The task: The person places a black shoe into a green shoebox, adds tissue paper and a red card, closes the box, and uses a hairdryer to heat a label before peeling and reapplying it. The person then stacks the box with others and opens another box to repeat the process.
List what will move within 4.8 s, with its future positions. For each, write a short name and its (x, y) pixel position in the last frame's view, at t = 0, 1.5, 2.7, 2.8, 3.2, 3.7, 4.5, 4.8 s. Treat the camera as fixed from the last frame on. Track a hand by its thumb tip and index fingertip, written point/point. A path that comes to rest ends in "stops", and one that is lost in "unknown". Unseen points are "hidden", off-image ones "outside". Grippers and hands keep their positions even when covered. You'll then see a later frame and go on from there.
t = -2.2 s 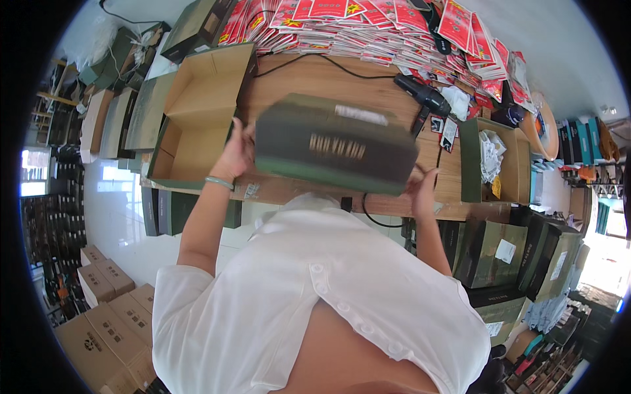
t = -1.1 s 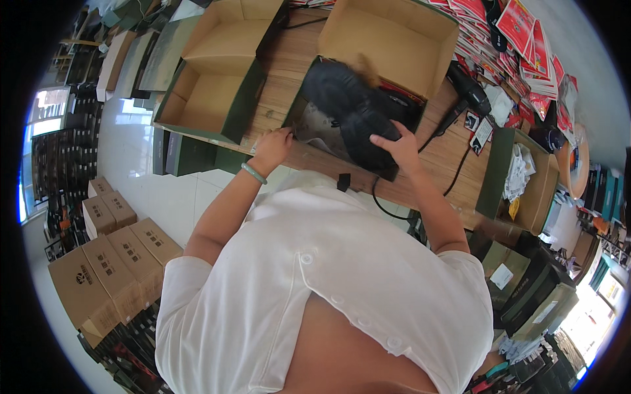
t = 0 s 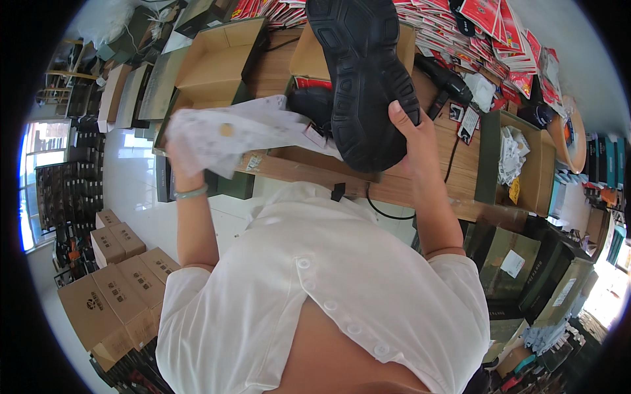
black shoe: (363, 79) (230, 111) stops
patterned white tissue paper: (242, 130) (154, 110) (153, 208) (155, 215) (149, 212) (121, 144) (127, 81) (202, 79)
small white sachet: hidden hidden (214, 109) (214, 111) (217, 130) hidden hidden hidden
left hand: (182, 127)/(191, 113) (108, 141)/(110, 134) (114, 280)/(113, 284) (117, 286)/(116, 290) (103, 258)/(101, 261) (76, 147)/(71, 145) (79, 140)/(82, 140) (172, 136)/(175, 134)
right hand: (393, 102)/(386, 100) (217, 30)/(211, 24) (218, 114)/(216, 103) (218, 113)/(217, 103) (218, 131)/(220, 130) (304, 201)/(315, 194) outside (260, 26)/(260, 18)

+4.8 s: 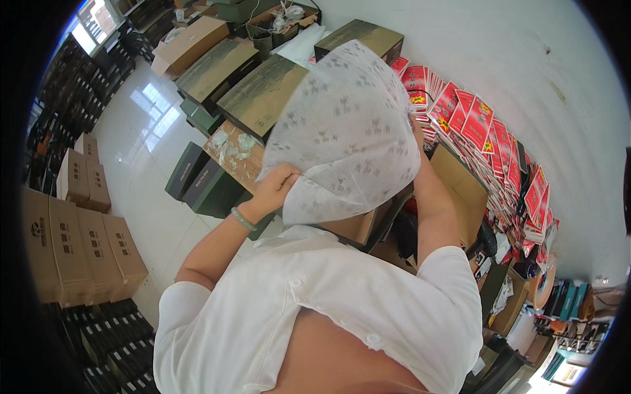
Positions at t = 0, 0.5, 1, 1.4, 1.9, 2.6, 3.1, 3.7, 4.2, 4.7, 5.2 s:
green shoebox: (357, 222) (357, 222) (357, 222) (357, 222) (357, 222) (357, 222) (336, 154) (336, 152) (339, 152) (332, 157) (332, 157)
patterned white tissue paper: (343, 138) (363, 176) (357, 182) (352, 182) (332, 156) (333, 155) (338, 154) (333, 156) (338, 153) (336, 156) (332, 163)
left hand: (297, 179)/(299, 178) (316, 204)/(310, 204) (319, 199)/(312, 174) (307, 202)/(303, 197) (288, 209)/(284, 206) (282, 197)/(282, 202) (299, 173)/(291, 160) (306, 148)/(307, 124) (310, 152)/(309, 125) (286, 204)/(296, 189) (284, 201)/(284, 191)
right hand: (403, 122)/(404, 112) (395, 136)/(403, 123) (347, 149)/(347, 132) (347, 122)/(354, 121) (333, 87)/(335, 81) (310, 193)/(313, 174) (377, 174)/(390, 162) (373, 174)/(377, 167) (380, 179)/(387, 171) (326, 229)/(331, 210) (329, 229)/(330, 223)

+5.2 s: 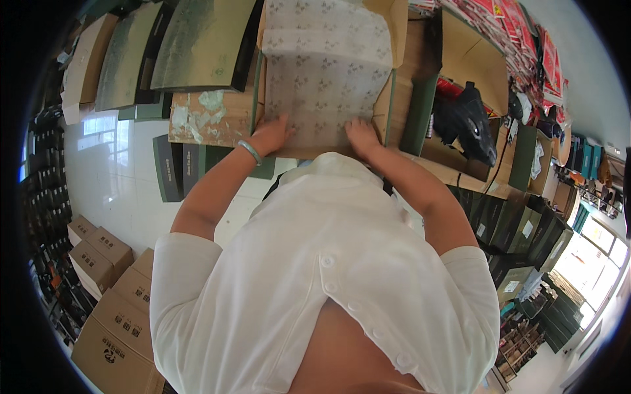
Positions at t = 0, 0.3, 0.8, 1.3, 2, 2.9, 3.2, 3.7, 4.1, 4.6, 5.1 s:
green shoebox: (327, 64) (327, 64) (327, 64) (327, 64) (327, 64) (327, 64) (327, 59) (314, 62) (334, 57) stops
black shoe: (467, 123) (467, 123) (467, 123) (467, 123) (467, 123) (461, 113) (477, 117) (473, 93) (433, 74) (306, 102) (317, 124)
patterned white tissue paper: (325, 69) (325, 77) (323, 75) (323, 73) (321, 74) (333, 51) stops
left hand: (292, 137)/(284, 124) (285, 141)/(281, 122) (287, 126)/(286, 107) (293, 108)/(281, 89) (293, 93)/(282, 84) (294, 140)/(292, 140) (290, 141)/(290, 141) (295, 140)/(296, 140) (295, 138)/(295, 129) (251, 128)/(244, 120) (264, 123)/(253, 113)
right hand: (353, 139)/(351, 132) (355, 143)/(353, 143) (347, 125)/(349, 108) (348, 107)/(350, 85) (346, 98)/(364, 83) (466, 144)/(486, 121) (479, 136)/(479, 124) (478, 128)/(461, 99) (441, 102)/(420, 80) (342, 131)/(354, 89) (333, 148)/(339, 111)

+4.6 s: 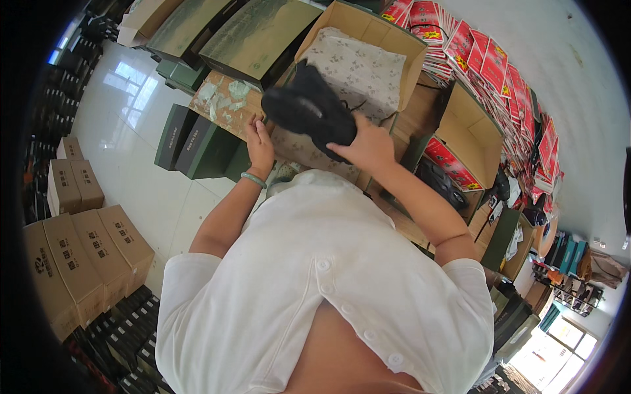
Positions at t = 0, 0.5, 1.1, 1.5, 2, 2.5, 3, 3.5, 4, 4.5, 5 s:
black shoe: (314, 110) (315, 140) (334, 152) stops
black shoe: (441, 184) (441, 184) (441, 184) (431, 185) (451, 180) (454, 126) (372, 87) (339, 105) (337, 106) (342, 112) (345, 111)
left hand: (261, 123)/(258, 115) (273, 123)/(268, 113) (272, 131)/(280, 120) (269, 128)/(277, 118) (268, 126)/(273, 114) (391, 146)/(395, 112) (357, 126)/(361, 117) (339, 131)/(348, 128) (324, 127)/(321, 114) (326, 133)/(331, 112) (320, 129)/(326, 108)
right hand: (333, 147)/(356, 118) (321, 168)/(338, 139) (358, 156)/(369, 136) (435, 213)/(454, 181) (460, 208)/(477, 192) (448, 173)/(483, 153) (380, 133)/(410, 103) (364, 128)/(366, 102) (361, 130)/(360, 104) (353, 136)/(365, 108) (407, 163)/(406, 165)

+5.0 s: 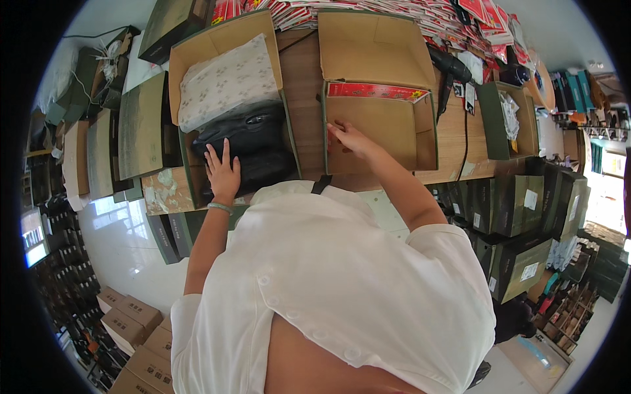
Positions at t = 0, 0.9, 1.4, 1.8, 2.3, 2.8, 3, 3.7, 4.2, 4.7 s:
long red printed packet: (377, 93) (377, 93) (377, 93) (377, 107) (316, 119) (261, 165) (254, 191) (232, 146) stops
small red card: (336, 129) (233, 109) hidden hidden hidden hidden hidden hidden hidden hidden
left hand: (236, 158)/(226, 140) (241, 157)/(230, 138) (241, 159)/(231, 140) (241, 158)/(231, 139) (252, 168)/(251, 142) (244, 208)/(240, 184) (252, 218)/(248, 204) (228, 176)/(218, 160) (237, 173)/(229, 157) unknown
right hand: (330, 123)/(337, 122) (249, 103)/(249, 100) (317, 79)/(320, 71) (378, 105)/(377, 100) (344, 116)/(344, 108) (307, 147)/(300, 138) (290, 153)/(280, 147) (235, 140)/(220, 120) (257, 58)/(271, 42) (250, 38)/(250, 41)

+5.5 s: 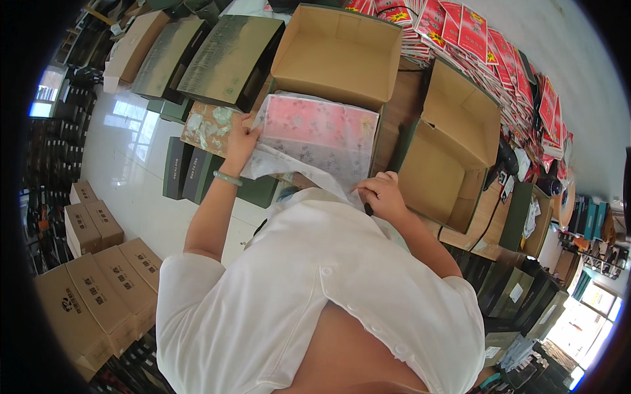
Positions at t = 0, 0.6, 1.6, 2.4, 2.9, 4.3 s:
green shoebox: (327, 97) (327, 97) (327, 97) (327, 97) (331, 95) (302, 103)
left hand: (262, 132)/(251, 115) (262, 144)/(256, 126) (290, 181)/(286, 168) (276, 183)/(274, 171) (259, 159)/(258, 157) (251, 115)/(259, 121)
right hand: (361, 191)/(358, 192) (358, 192)/(355, 192) (327, 190)/(341, 185) (332, 182)/(347, 188) (387, 80)/(387, 83) (343, 133)/(361, 116)

